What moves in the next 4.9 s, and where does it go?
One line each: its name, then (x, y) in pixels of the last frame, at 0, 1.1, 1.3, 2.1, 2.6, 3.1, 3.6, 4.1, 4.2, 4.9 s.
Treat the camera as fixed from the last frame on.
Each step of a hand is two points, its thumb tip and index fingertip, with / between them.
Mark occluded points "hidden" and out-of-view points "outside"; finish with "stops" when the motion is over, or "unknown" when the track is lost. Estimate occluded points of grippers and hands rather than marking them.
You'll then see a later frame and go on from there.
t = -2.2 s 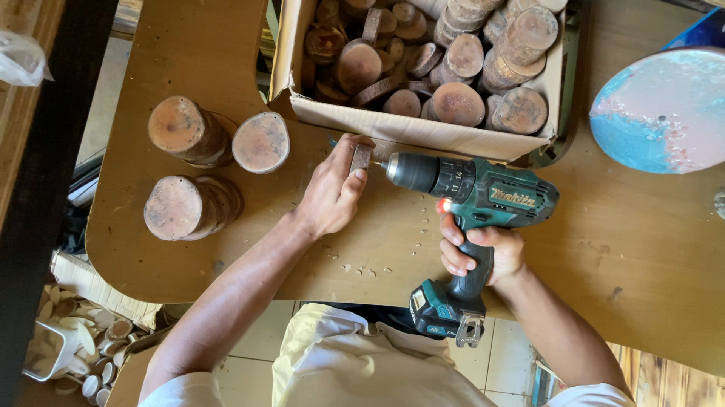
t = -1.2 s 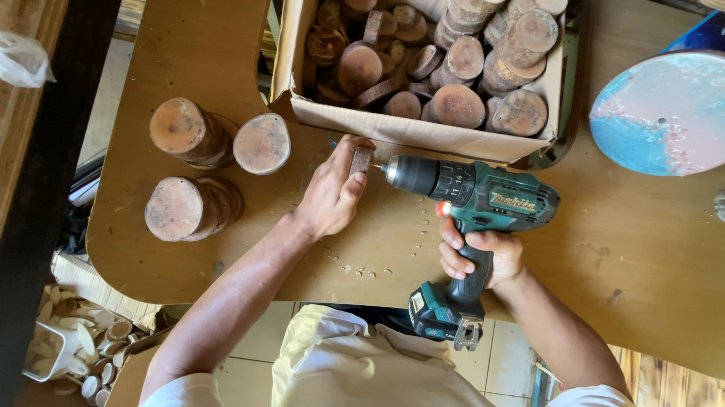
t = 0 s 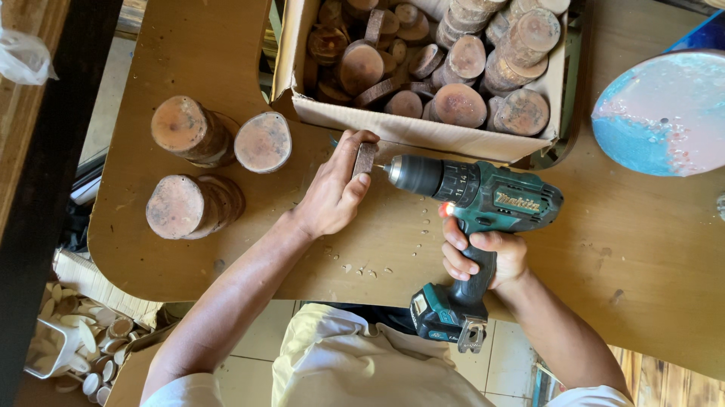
round wooden slice with bark: (364, 164) (365, 166) (364, 166) (365, 166) (365, 168) (368, 169) (362, 163) (368, 167) (367, 168) (350, 153)
left hand: (367, 177)/(378, 138) (367, 172)/(378, 145) (367, 173)/(378, 145) (366, 173)/(378, 145) (368, 174)/(379, 147) (371, 177)/(381, 152) (361, 169)/(374, 143) (369, 173)/(382, 145) (369, 172)/(382, 144) (343, 155)/(363, 132)

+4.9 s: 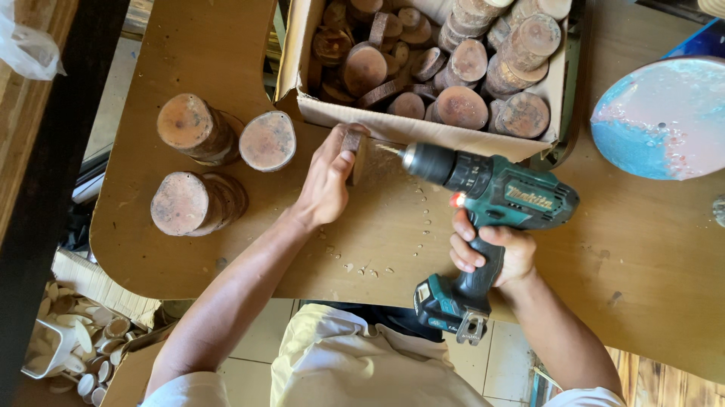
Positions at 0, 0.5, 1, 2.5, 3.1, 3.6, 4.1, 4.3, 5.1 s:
teal Makita cordless drill: (497, 197) (505, 192) (500, 185) (478, 183) (476, 183) (475, 182) (472, 178) stops
round wooden slice with bark: (353, 154) (358, 167) (374, 179) (263, 207) (266, 200) stops
left hand: (346, 155)/(367, 133) (334, 135)/(388, 146) (383, 188)/(392, 151) (278, 230)/(276, 201) (281, 222)/(276, 211) (313, 211)/(307, 186) (386, 82)/(379, 45) (381, 77)/(374, 38) (430, 57)/(424, 45)
right hand: (492, 230)/(473, 232) (497, 224)/(467, 211) (492, 218)/(459, 192) (478, 214)/(453, 199) (473, 213)/(454, 203) (469, 215)/(446, 204) (466, 216)/(434, 198) stops

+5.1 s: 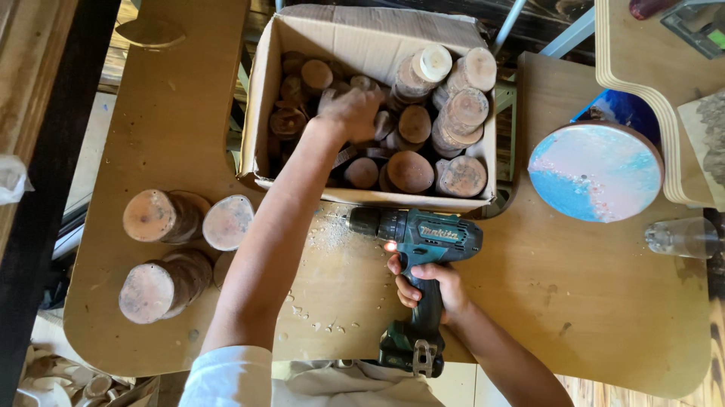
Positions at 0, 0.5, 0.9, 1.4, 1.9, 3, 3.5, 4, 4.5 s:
round wooden slice with bark: (383, 124) (383, 124) (383, 124) (382, 98) (372, 171) (337, 230) (330, 231) (326, 232) (308, 229)
left hand: (379, 123)/(375, 109) (379, 130)/(376, 114) (372, 135)/(384, 109) (387, 106)/(396, 106) (345, 177)/(397, 135) (325, 242)/(346, 198) (306, 212)/(340, 194) (307, 214)/(341, 195) (286, 224)/(320, 194)

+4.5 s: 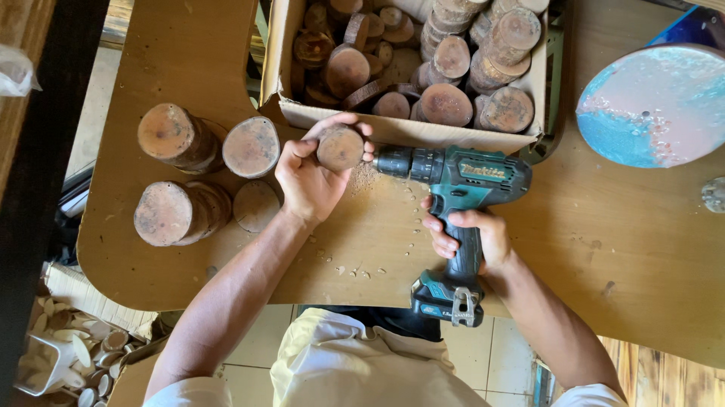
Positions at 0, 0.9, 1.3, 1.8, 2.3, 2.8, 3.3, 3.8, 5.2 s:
teal Makita cordless drill: (459, 183) (494, 196) (493, 195) (486, 194) (486, 195) (486, 195) (486, 194) (486, 195) (484, 201)
round wooden slice with bark: (340, 148) (356, 146) (362, 149) (356, 154) (355, 154) (357, 154) (357, 154) (356, 155) (352, 158)
left hand: (316, 146)/(353, 114) (337, 141)/(359, 116) (347, 149)/(366, 120) (369, 177)/(375, 130) (369, 168)/(376, 132) (368, 169)/(378, 134) (369, 170)/(378, 135) (367, 172)/(378, 136) (344, 163)/(371, 139)
right hand: (456, 221)/(423, 204) (479, 246)/(447, 210) (479, 245)/(446, 211) (473, 247)/(437, 211) (474, 248)/(442, 215) (476, 248)/(443, 214) (477, 248)/(444, 214) (476, 249)/(444, 216) (472, 255)/(441, 225)

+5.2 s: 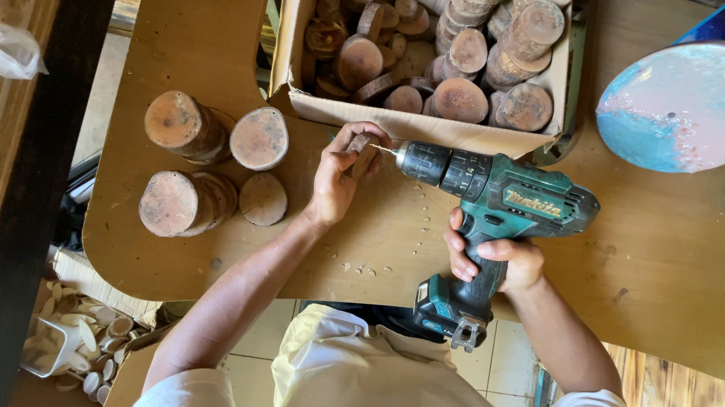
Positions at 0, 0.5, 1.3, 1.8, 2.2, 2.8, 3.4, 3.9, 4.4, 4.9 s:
left hand: (355, 159)/(383, 135) (358, 158)/(382, 143) (358, 157)/(382, 146) (362, 156)/(385, 143) (360, 155)/(383, 141) (362, 156)/(383, 141) (360, 156)/(380, 138) (362, 156)/(381, 137) (366, 157)/(381, 119) (364, 152)/(378, 114)

